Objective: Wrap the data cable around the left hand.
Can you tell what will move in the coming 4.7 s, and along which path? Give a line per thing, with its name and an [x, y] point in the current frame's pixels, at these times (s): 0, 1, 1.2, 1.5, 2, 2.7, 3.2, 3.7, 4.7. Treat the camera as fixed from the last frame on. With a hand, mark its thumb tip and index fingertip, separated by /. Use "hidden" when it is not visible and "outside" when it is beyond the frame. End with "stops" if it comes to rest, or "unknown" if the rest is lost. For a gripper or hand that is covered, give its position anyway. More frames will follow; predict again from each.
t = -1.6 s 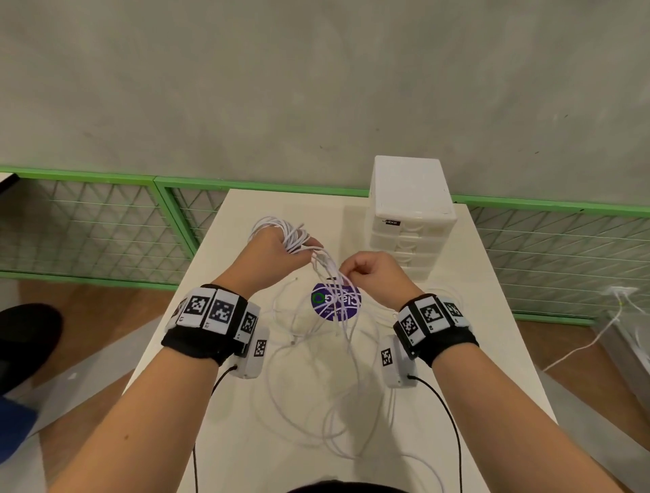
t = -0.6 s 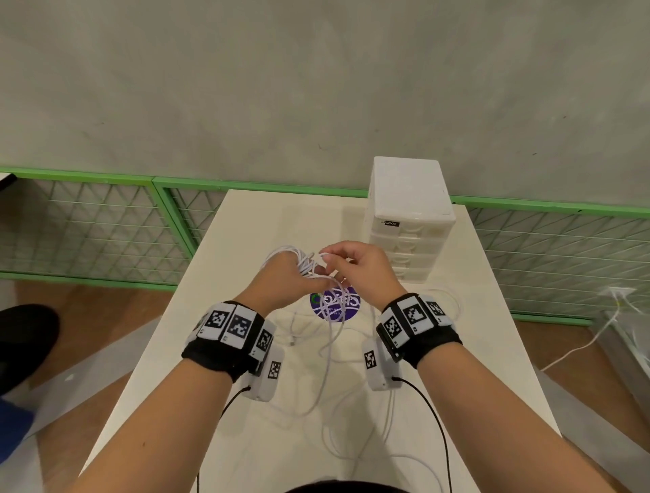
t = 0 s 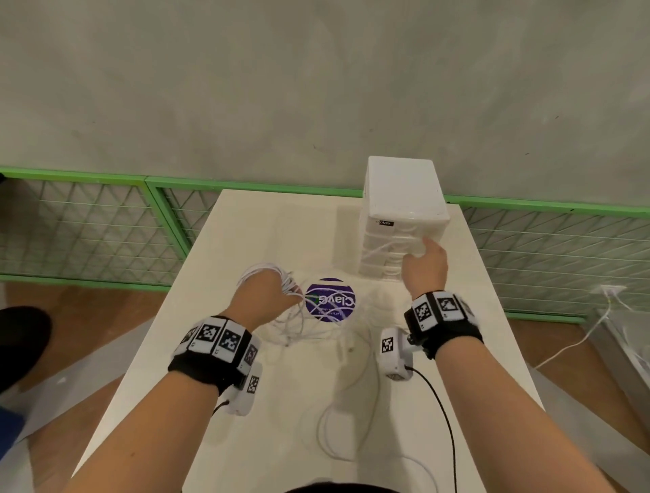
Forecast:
white data cable bundle: [284, 282] [307, 258] [314, 255] [287, 282] [307, 225] [286, 246] [303, 249] [306, 218] [305, 234]
left hand: [300, 294]/[279, 300] [323, 270]/[308, 283] [326, 271]/[314, 278] [302, 296]/[292, 307] [326, 238]/[320, 245] [309, 255]/[295, 270] [316, 261]/[309, 272] [322, 227]/[307, 242] [328, 247]/[308, 261]
right hand: [412, 256]/[419, 239] [348, 240]/[340, 224] [334, 253]/[338, 268] [409, 183]/[391, 195] [329, 231]/[325, 232] [390, 234]/[388, 213] [380, 165]/[368, 170] [352, 207]/[340, 178] [337, 246]/[322, 233]

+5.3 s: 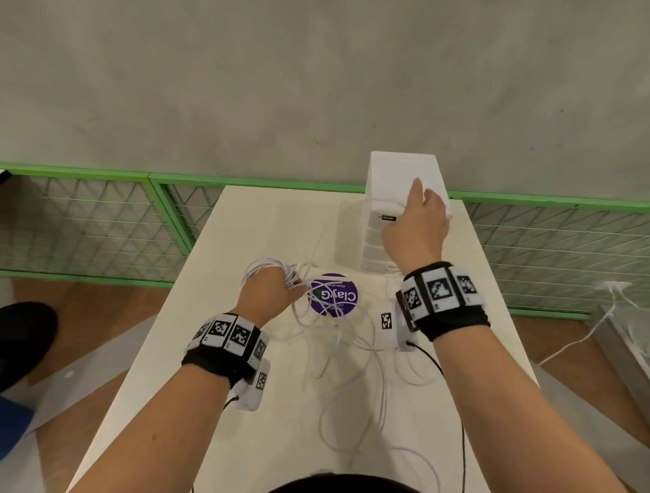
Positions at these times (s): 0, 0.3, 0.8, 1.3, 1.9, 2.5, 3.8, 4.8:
white data cable bundle: [287, 272] [302, 239] [295, 238] [283, 244] [280, 234] [292, 230] [299, 237] [275, 238]
left hand: [306, 286]/[286, 299] [321, 253]/[303, 265] [313, 253]/[314, 248] [309, 247]/[288, 273] [306, 233]/[301, 255] [314, 232]/[315, 244] [322, 242]/[302, 260] [288, 230]/[287, 257]
right hand: [402, 223]/[417, 180] [328, 247]/[318, 244] [335, 242]/[332, 244] [341, 248]/[350, 230] [379, 231]/[381, 248] [352, 232]/[342, 236] [361, 240]/[373, 238] [323, 280]/[327, 278]

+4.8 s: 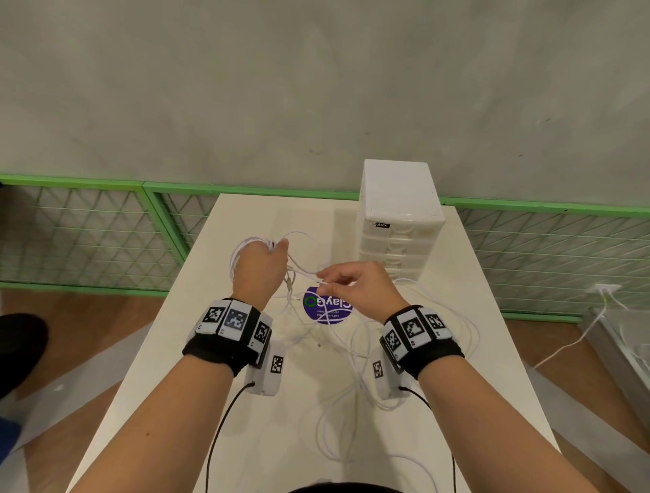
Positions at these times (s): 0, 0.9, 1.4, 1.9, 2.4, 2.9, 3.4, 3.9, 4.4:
white data cable bundle: [270, 246] [296, 251] [309, 261] [247, 231] [293, 243] [288, 235] [290, 235] [268, 216] [286, 232]
left hand: [282, 238]/[282, 265] [314, 243]/[304, 273] [331, 261]/[318, 289] [265, 215]/[256, 248] [319, 235]/[301, 269] [311, 224]/[302, 260] [313, 225]/[307, 259] [291, 201]/[293, 235] [311, 222]/[304, 257]
right hand: [318, 287]/[322, 286] [349, 268]/[359, 254] [331, 267]/[343, 257] [353, 308]/[352, 316] [318, 274]/[326, 257] [339, 281]/[331, 286] [339, 309]/[357, 279] [334, 322]/[340, 335] [313, 268]/[321, 249]

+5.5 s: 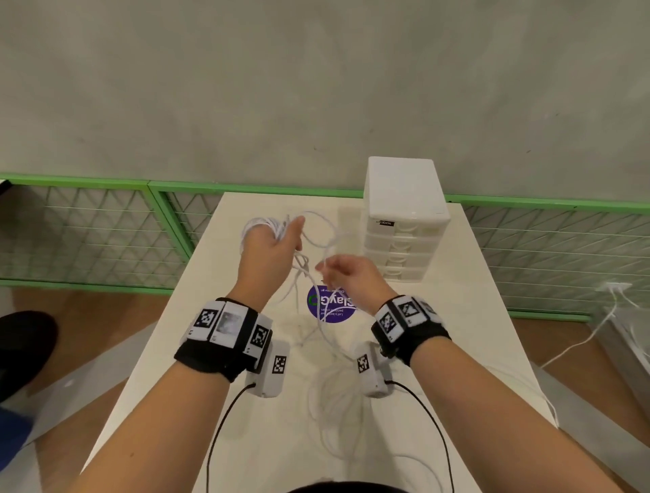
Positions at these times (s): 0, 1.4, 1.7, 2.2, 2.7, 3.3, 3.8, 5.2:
white data cable bundle: [276, 228] [244, 212] [259, 215] [261, 217] [248, 222] [256, 232] [285, 246] [322, 265]
left hand: [301, 216]/[297, 251] [265, 192]/[273, 228] [278, 196]/[283, 234] [281, 200]/[284, 237] [264, 206]/[270, 239] [276, 219]/[276, 252] [297, 221]/[310, 262] [347, 279]/[321, 288]
right hand: [325, 268]/[319, 272] [343, 321]/[347, 333] [368, 336]/[384, 333] [316, 275]/[318, 281] [366, 305]/[381, 311] [373, 272]/[369, 278] [337, 239]/[327, 236] [329, 273]/[317, 263]

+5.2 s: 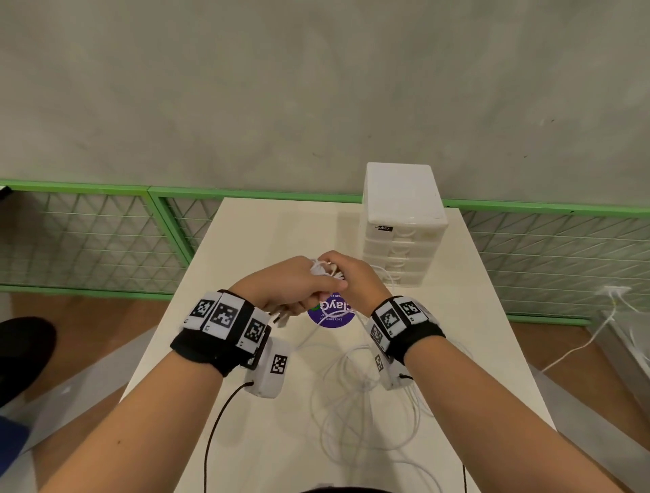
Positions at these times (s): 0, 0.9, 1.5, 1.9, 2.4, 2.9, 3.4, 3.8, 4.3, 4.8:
white data cable bundle: [321, 270] [274, 192] [323, 260] [336, 287] [276, 197] [305, 261] [331, 228] [274, 197] [309, 273] [242, 199]
left hand: [346, 284]/[321, 294] [288, 181]/[297, 174] [356, 263]/[322, 279] [352, 269]/[330, 290] [295, 177]/[300, 187] [335, 257]/[319, 289] [334, 197]/[359, 241] [293, 179]/[299, 176] [335, 297]/[301, 296] [279, 196]/[253, 216]
right hand: [328, 279]/[317, 268] [313, 290]/[313, 297] [326, 275]/[336, 262] [345, 261]/[345, 263] [324, 313]/[328, 327] [328, 263]/[335, 270] [331, 272]/[331, 277] [316, 315]/[317, 319] [322, 288]/[321, 284] [364, 312]/[374, 291]

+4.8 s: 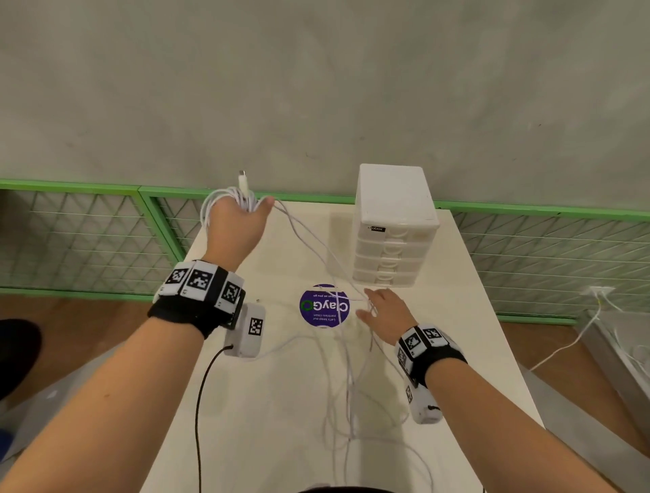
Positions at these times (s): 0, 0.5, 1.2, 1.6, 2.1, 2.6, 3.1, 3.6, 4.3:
white data cable bundle: [236, 199] [297, 216] [327, 270] [313, 206] [304, 229] [334, 269] [305, 214] [301, 223] [307, 259]
left hand: [273, 196]/[246, 215] [330, 226]/[302, 243] [351, 289]/[326, 301] [307, 167]/[338, 205] [335, 247]/[314, 262] [353, 269]/[328, 297] [296, 173]/[334, 185] [330, 245]/[311, 262] [320, 274]/[305, 287]
right hand: [357, 312]/[367, 291] [315, 250]/[332, 222] [334, 236]/[330, 235] [327, 277]/[322, 289] [310, 288]/[310, 292] [348, 266]/[340, 268] [319, 301]/[317, 302] [305, 280]/[317, 287] [328, 288]/[338, 241]

